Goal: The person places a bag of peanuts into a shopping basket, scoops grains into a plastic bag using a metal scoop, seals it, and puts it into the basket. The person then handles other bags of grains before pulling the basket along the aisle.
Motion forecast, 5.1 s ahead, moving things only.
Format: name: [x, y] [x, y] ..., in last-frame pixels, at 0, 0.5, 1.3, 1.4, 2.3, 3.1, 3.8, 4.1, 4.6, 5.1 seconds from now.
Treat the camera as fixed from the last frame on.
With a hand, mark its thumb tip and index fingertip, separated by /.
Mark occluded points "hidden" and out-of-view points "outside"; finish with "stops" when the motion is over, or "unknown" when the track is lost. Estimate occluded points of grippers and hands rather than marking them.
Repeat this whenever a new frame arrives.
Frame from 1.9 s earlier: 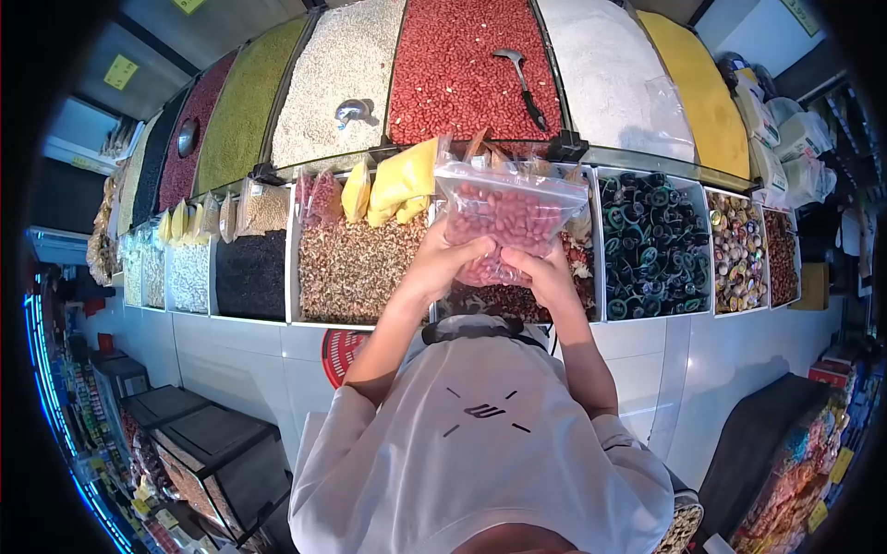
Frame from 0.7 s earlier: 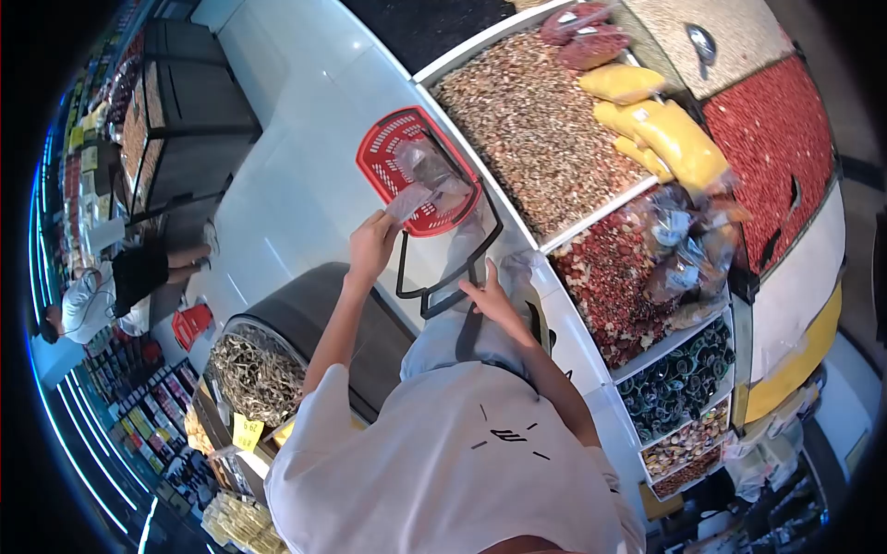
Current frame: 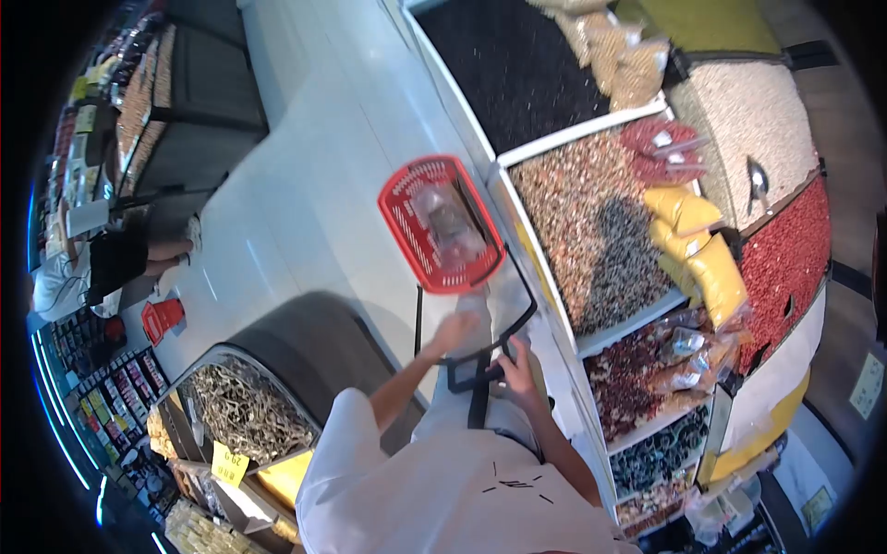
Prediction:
red shopping basket: [441, 224] [498, 317] [533, 289] [536, 275] [530, 219] [536, 311] [517, 317] [479, 280] [478, 261] [500, 294]
metal scoop: [757, 183] [757, 183] [757, 183] [757, 183] [757, 183] [757, 183] [757, 183] [757, 181] [776, 187] [806, 328]
left hand: [475, 317]/[474, 324] [519, 377]/[517, 357] [526, 354]/[514, 334] [524, 354]/[512, 334] [521, 340]/[514, 320] [510, 354]/[500, 349] [514, 380]/[503, 375] [520, 379]/[512, 372] [521, 377]/[512, 375] [522, 385]/[512, 380]
right hand: [500, 355]/[510, 339] [557, 385]/[550, 368] [783, 270]/[783, 262] [789, 245]/[789, 239] [783, 184]/[782, 186] [755, 365]/[757, 361] [760, 268]/[775, 250] [756, 192]/[761, 190] [800, 198]/[794, 196] [775, 383]/[777, 370]

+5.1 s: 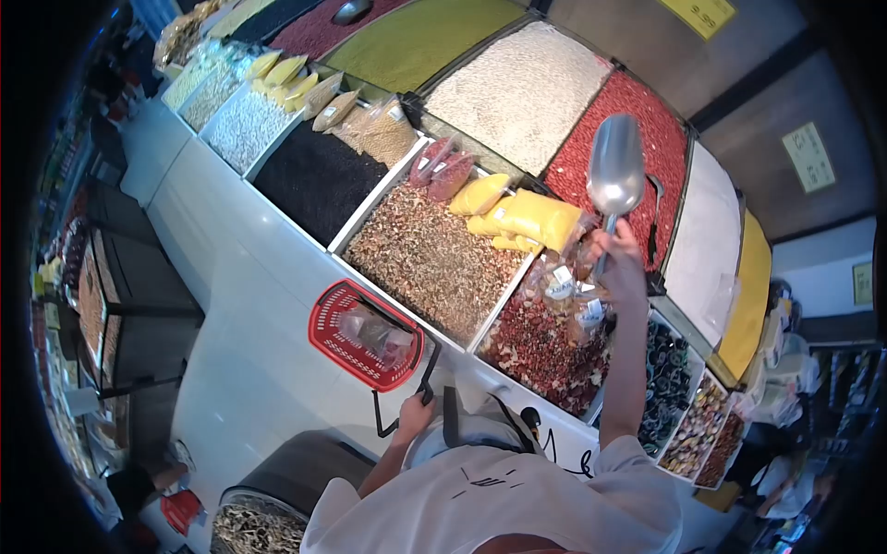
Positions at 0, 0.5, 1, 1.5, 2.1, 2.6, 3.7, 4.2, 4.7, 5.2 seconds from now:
red shopping basket: [366, 334] [438, 391] [503, 420] [526, 428] [550, 427] stops
metal scoop: [615, 173] [640, 404] [647, 447] [677, 429] [694, 416] [705, 413] [723, 334] [716, 309] [747, 307] [770, 307]
clear zip bag for white grains: [721, 296] [721, 296] [721, 296] [721, 296] [721, 296] [721, 296] [742, 299] [752, 295] [743, 279] [737, 281]
left hand: [436, 399]/[429, 401] [465, 429]/[454, 432] [512, 445]/[501, 454] [534, 449]/[523, 458] [552, 448]/[540, 443] [738, 296]/[744, 286] [750, 299]/[751, 295] [758, 295]/[759, 292] [750, 270]/[750, 269] [748, 266]/[748, 266]
right hand: [605, 233]/[605, 223] [634, 427]/[633, 438] [637, 461]/[633, 475] [668, 442]/[664, 453] [689, 428]/[686, 433] [701, 423]/[696, 427] [726, 350]/[724, 355] [722, 321]/[715, 322] [751, 333]/[746, 329] [777, 335]/[772, 329]

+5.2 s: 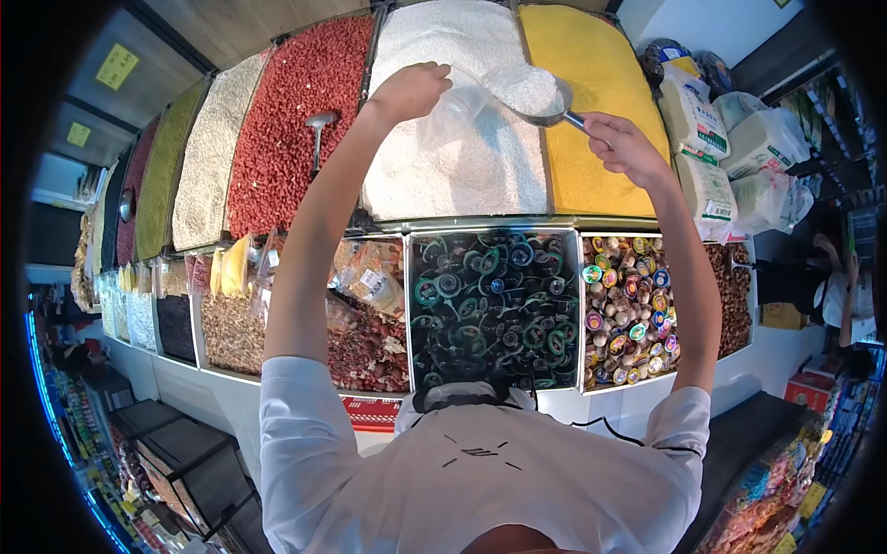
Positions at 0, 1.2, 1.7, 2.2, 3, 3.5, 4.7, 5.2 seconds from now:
metal scoop: [531, 96] [506, 120] [497, 141] stops
clear zip bag for white grains: [452, 116] [424, 119] [432, 171] [489, 328] [494, 326] [505, 335] stops
left hand: [430, 89]/[438, 86] [401, 90]/[406, 87] [409, 167]/[413, 166] [443, 324]/[443, 319] [459, 315]/[460, 308] [520, 343]/[523, 340] [500, 335]/[501, 333] [496, 334]/[497, 330]
right hand: [590, 125]/[578, 123] [542, 126]/[538, 123] [474, 182]/[463, 135] [516, 342]/[525, 335] [534, 336]/[545, 325] [530, 340]/[539, 325] [519, 337]/[525, 318] [517, 337]/[521, 319]

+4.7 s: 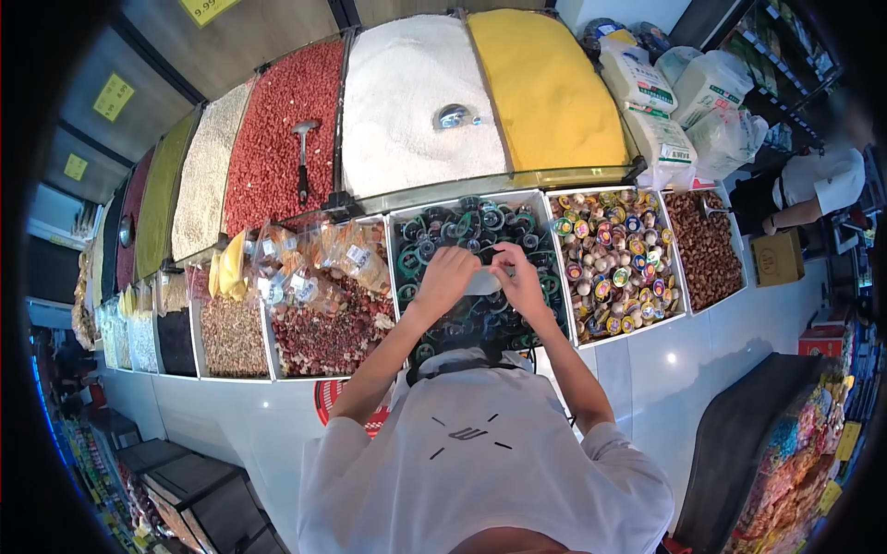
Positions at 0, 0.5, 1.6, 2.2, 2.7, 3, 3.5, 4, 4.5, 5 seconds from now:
clear zip bag for white grains: [481, 277] [479, 277] [471, 278] [474, 276] [477, 277] [482, 277] [480, 275] [476, 279] [475, 280] [479, 253]
left hand: [474, 270]/[474, 267] [471, 270]/[471, 266] [464, 263]/[461, 261] [471, 265]/[468, 263] [472, 265]/[472, 263] [477, 269]/[479, 264] [473, 265]/[472, 261] [474, 270]/[472, 267] [465, 279]/[462, 276] [403, 241]/[402, 234]
right hand: [494, 271]/[495, 248] [490, 269]/[489, 244] [476, 265]/[476, 243] [485, 266]/[485, 244] [488, 266]/[488, 246] [492, 270]/[493, 250] [499, 266]/[502, 251] [487, 268]/[486, 258] [490, 283]/[499, 278] [518, 270]/[535, 263]

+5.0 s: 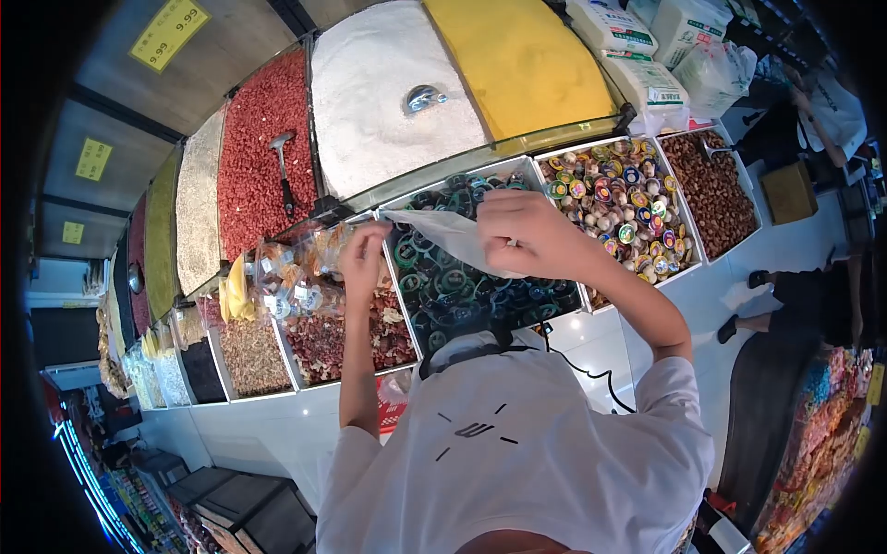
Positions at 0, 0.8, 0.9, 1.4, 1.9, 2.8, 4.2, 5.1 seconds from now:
red shopping basket: [392, 403] [392, 403] [392, 403] [392, 403] [392, 403] [392, 403] [349, 424] [367, 411]
clear zip bag for white grains: [457, 237] [484, 249] [483, 256] [454, 244] [478, 241] [467, 301] [418, 392] [418, 381]
left hand: [384, 236]/[383, 229] [457, 277]/[456, 261] [452, 277]/[455, 266] [427, 267]/[428, 257] [427, 303]/[387, 260] [463, 366]/[437, 345] [398, 423]/[403, 422] [453, 416]/[448, 416]
right hand: [491, 252]/[507, 242] [462, 292]/[468, 259] [460, 288]/[464, 265] [457, 281]/[469, 242] [449, 294]/[448, 257] [460, 322]/[458, 328] [421, 420]/[422, 402] [434, 419]/[430, 408]

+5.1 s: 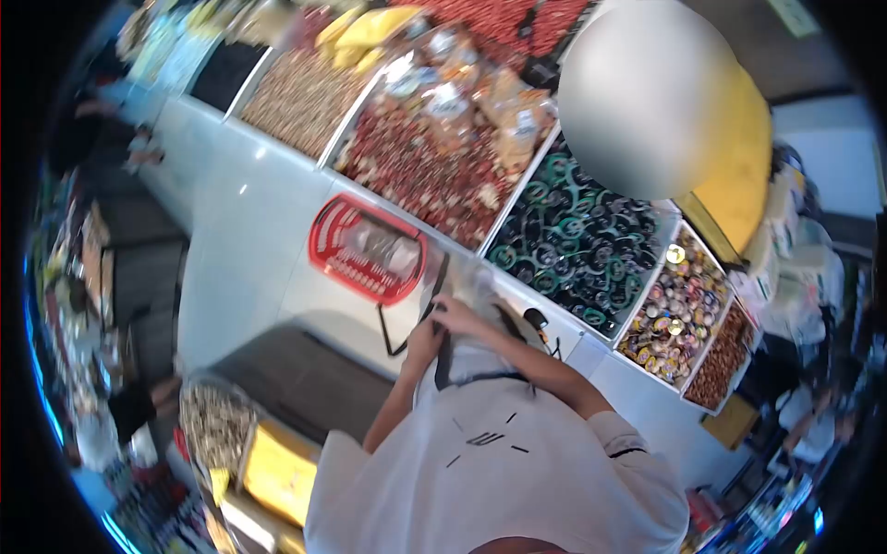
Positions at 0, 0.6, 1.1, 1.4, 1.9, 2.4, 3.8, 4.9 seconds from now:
red shopping basket: [369, 249] [368, 262] [367, 271] [370, 268] [378, 266] [376, 265] [356, 245] [356, 245]
clear zip bag for white grains: [402, 258] [402, 258] [402, 258] [402, 258] [402, 258] [402, 258] [402, 258] [380, 260]
left hand: [445, 326]/[438, 321] [459, 343]/[451, 340] [456, 336]/[449, 325] [463, 332]/[454, 319] [465, 331]/[456, 325] [463, 327]/[455, 321] [377, 288]/[379, 293] [390, 271]/[390, 275]
right hand: [430, 314]/[432, 300] [465, 329]/[456, 322] [500, 291]/[494, 276] [524, 292]/[521, 273] [525, 290]/[522, 279] [523, 291]/[520, 280] [445, 242]/[437, 227] [442, 241]/[438, 228]

